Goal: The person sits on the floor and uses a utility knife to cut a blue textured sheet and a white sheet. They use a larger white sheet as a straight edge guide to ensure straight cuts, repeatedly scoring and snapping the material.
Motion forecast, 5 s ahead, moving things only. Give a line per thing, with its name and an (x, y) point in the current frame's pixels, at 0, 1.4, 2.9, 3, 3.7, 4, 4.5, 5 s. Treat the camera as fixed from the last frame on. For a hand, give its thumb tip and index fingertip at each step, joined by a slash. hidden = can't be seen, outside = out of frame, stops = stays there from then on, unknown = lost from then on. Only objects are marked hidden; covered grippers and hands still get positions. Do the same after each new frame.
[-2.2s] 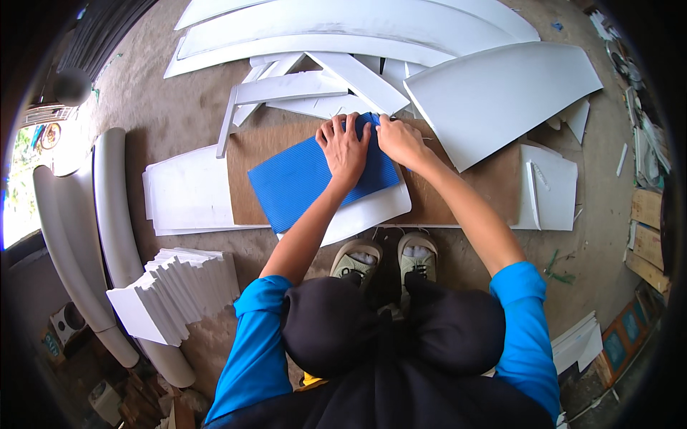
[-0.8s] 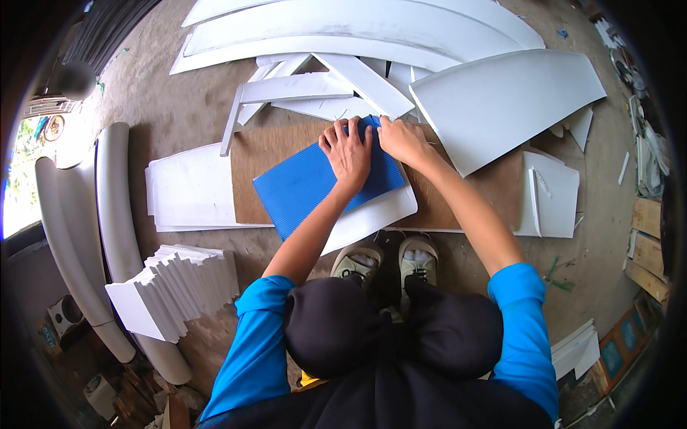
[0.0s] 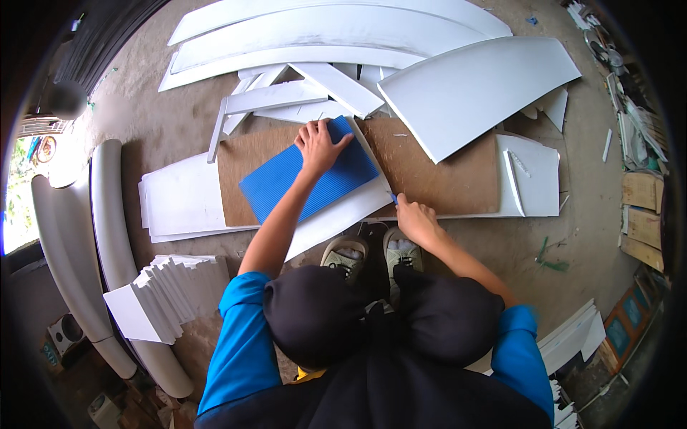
blue textured sheet: (308, 176) (255, 205) (302, 181) (302, 181) (308, 176) (305, 158) (311, 162) (323, 169)
white foam sheet: (343, 214) (305, 246) (312, 223) (312, 223) (309, 227) (311, 196) (314, 202) (326, 203)
blue utility knife: (394, 198) (457, 132) (389, 153) (389, 153) (379, 147) (370, 146) (370, 146) (378, 139)
left hand: (351, 136)/(325, 120) (324, 156)/(277, 119) (336, 131)/(302, 105) (336, 130)/(302, 105) (336, 133)/(304, 109) (333, 131)/(303, 105) (334, 130)/(306, 104) (348, 139)/(323, 112)
right hand: (400, 208)/(405, 205) (472, 168)/(461, 134) (401, 180)/(418, 167) (400, 180)/(416, 167) (386, 170)/(403, 167) (381, 172)/(398, 168) (379, 170)/(396, 170) (388, 164)/(403, 168)

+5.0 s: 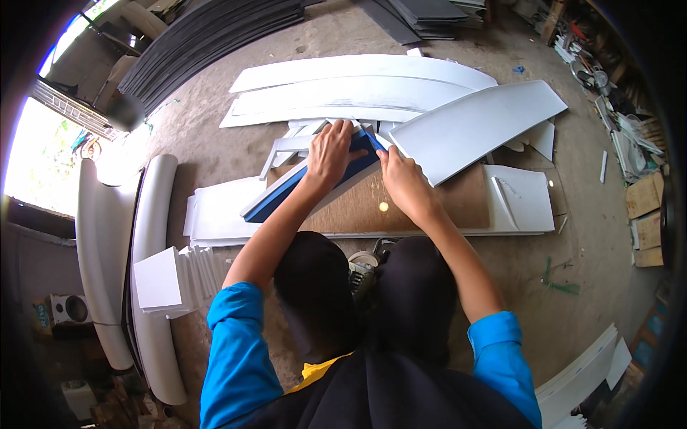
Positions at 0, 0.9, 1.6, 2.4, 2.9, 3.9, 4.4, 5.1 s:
blue textured sheet: (346, 169) (346, 168) (336, 164) (347, 159) (337, 162) (328, 161) (334, 161) (343, 158)
white foam sheet: (346, 186) (348, 180) (340, 177) (350, 174) (342, 176) (359, 166) (375, 165) (383, 165)
blue utility knife: (376, 142) (377, 142) (379, 148) (391, 148) (394, 146) (429, 126) (410, 99) (444, 124)
narrow white foam strip: hidden hidden hidden (376, 121) (367, 117) (349, 108) (346, 112) (419, 94)
left hand: (362, 151)/(347, 132) (364, 151)/(352, 131) (357, 143)/(338, 125) (368, 144)/(349, 126) (354, 135)/(334, 120) (337, 132)/(310, 122) (336, 138)/(312, 123) (351, 138)/(328, 117)
right hand: (381, 153)/(393, 162) (382, 152)/(394, 163) (383, 157)/(394, 166) (395, 152)/(404, 161) (397, 155)/(408, 163) (435, 132)/(428, 147) (385, 122)/(404, 118) (417, 115)/(419, 119)

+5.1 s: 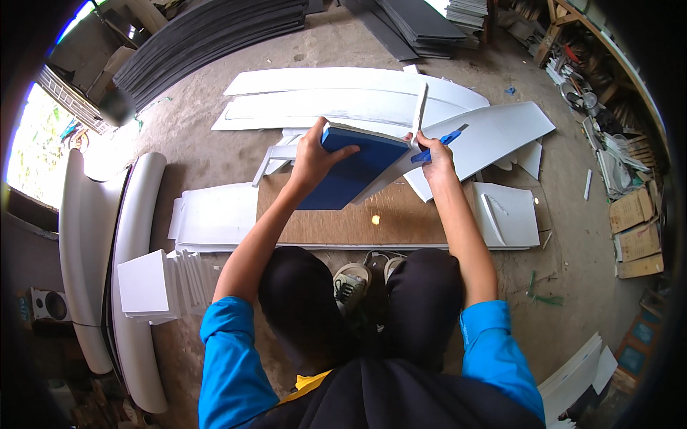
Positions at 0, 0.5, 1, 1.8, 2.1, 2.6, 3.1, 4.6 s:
blue textured sheet: (347, 168) (323, 189) (325, 197) (318, 193) (316, 195) (315, 196) (316, 196) (326, 190)
white foam sheet: (384, 178) (354, 215) (345, 220) (317, 175) stops
blue utility knife: (442, 142) (413, 158) (406, 198) (397, 206) (383, 197) (379, 195) (378, 195) (387, 189)
narrow white foam strip: (420, 110) (375, 136) (366, 166) stops
left hand: (357, 149)/(335, 127) (348, 155)/(329, 130) (345, 168)/(331, 151) (376, 204)/(357, 171) (377, 205)/(359, 172) (377, 207)/(359, 172) (377, 209)/(358, 172) (336, 215)/(338, 170)
right hand: (417, 131)/(419, 135) (401, 159)/(399, 168) (405, 203)/(405, 211) (400, 211)/(405, 216) (389, 207)/(396, 207) (383, 201)/(390, 202) (383, 200)/(389, 202) (378, 201)/(385, 196)

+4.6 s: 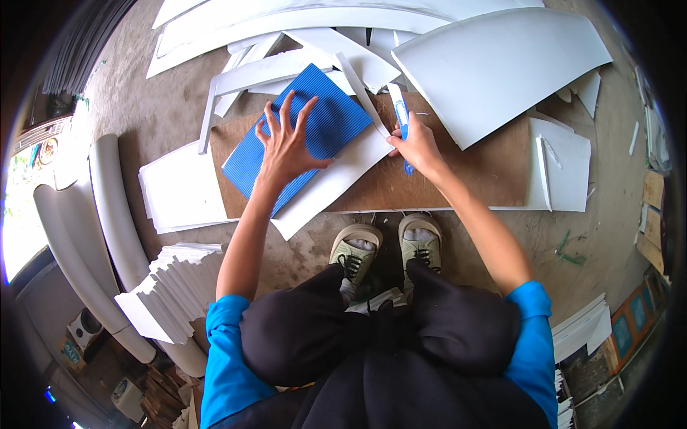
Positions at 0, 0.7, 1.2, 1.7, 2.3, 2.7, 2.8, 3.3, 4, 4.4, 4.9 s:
blue textured sheet: (304, 134) (321, 161) (322, 161) (319, 164) (315, 163) (317, 162) (316, 161) (315, 162) (314, 163) (319, 167) (319, 167)
blue utility knife: (401, 116) (402, 120) (401, 114) (382, 130) (379, 126) (398, 150) (402, 158) (385, 128) (404, 159) (438, 139) (448, 156)
left hand: (326, 166)/(316, 101) (343, 197)/(345, 133) (350, 193)/(347, 134) (366, 173)/(357, 114) (375, 174)/(353, 112) stops
right hand: (388, 136)/(398, 127) (389, 140)/(401, 128) (396, 132)/(407, 126) (396, 152)/(398, 138) (392, 145)/(393, 136) (407, 162)/(411, 156) (416, 171)/(417, 166) (400, 140)/(401, 134) (419, 170)/(419, 168) (441, 150)/(448, 141) (387, 134)/(389, 124)

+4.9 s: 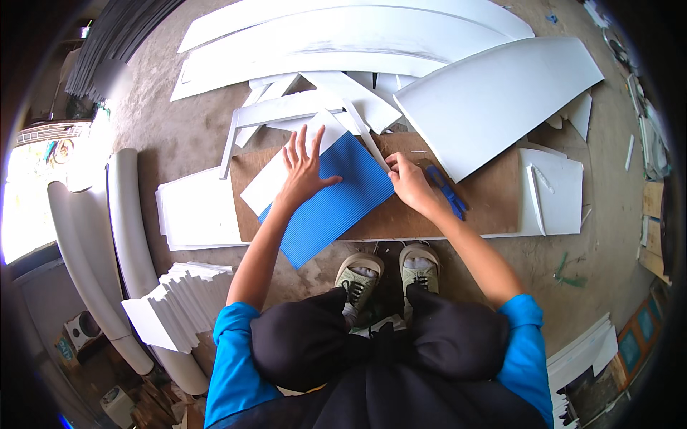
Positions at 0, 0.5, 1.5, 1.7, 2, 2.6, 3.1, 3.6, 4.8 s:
blue textured sheet: (327, 199) (313, 203) (255, 268) stops
white foam sheet: (275, 174) (287, 160) (426, 88) (415, 84) (308, 134) (323, 175) (320, 175) (313, 168) (305, 163)
blue utility knife: (444, 189) (444, 189) (444, 189) (444, 189) (444, 189) (444, 189) (450, 194) (439, 205) (413, 191)
narrow white foam strip: (365, 133) (354, 138) (551, 73) (574, 110) (477, 171) (416, 181) (408, 173) (385, 156) (372, 153)
left hand: (338, 182)/(322, 130) (364, 221)/(348, 175) (328, 209)/(308, 166) (373, 195)/(352, 122) (369, 172)/(418, 138) (377, 200)/(399, 167) (379, 198)/(394, 162) (367, 190)/(378, 148) (354, 186)/(361, 144)
right hand: (389, 170)/(391, 161) (382, 160)/(379, 171) (505, 114)/(505, 108) (510, 119)/(502, 115) (461, 144)/(444, 145) (447, 195)/(451, 178) (444, 214)/(443, 189) (436, 219)/(452, 220) (421, 209)/(436, 217)

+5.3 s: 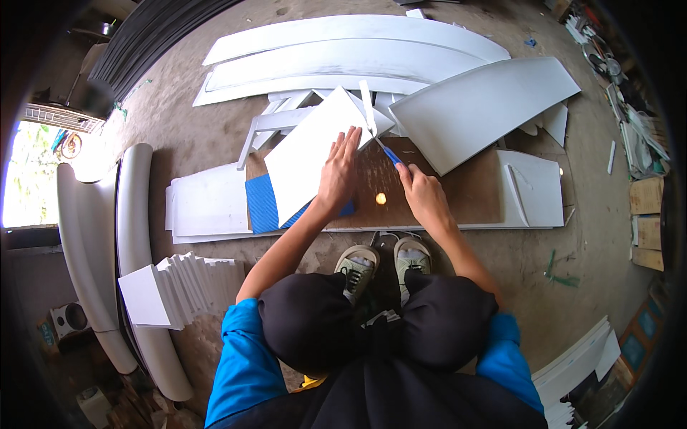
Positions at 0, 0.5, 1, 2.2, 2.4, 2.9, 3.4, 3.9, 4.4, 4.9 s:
white foam sheet: (312, 152) (313, 156) (314, 151) (329, 169) (327, 169) (330, 154) (339, 191) (326, 218) (327, 230) (337, 236)
blue utility knife: (392, 157) (385, 145) (378, 130) (417, 147) (461, 147) (411, 149) (418, 145) (404, 128) (392, 201) (398, 195)
narrow white foam strip: (368, 107) hidden hidden (408, 128) (448, 135) (423, 167) stops
left hand: (349, 162)/(357, 131) (349, 164)/(359, 134) (349, 156)/(356, 125) (369, 209)/(387, 184) (357, 207)/(377, 186) (363, 209)/(385, 186) (339, 97)/(339, 98) (272, 71)/(305, 85) (275, 77)/(314, 102) (287, 86)/(330, 110)
right hand: (399, 165)/(408, 180) (393, 152)/(399, 167) (389, 142)/(392, 156) (414, 173)/(421, 165) (447, 165)/(456, 159) (388, 172)/(398, 165) (398, 179)/(417, 172) (418, 158)/(419, 149) (387, 238)/(423, 201) (393, 222)/(428, 195)

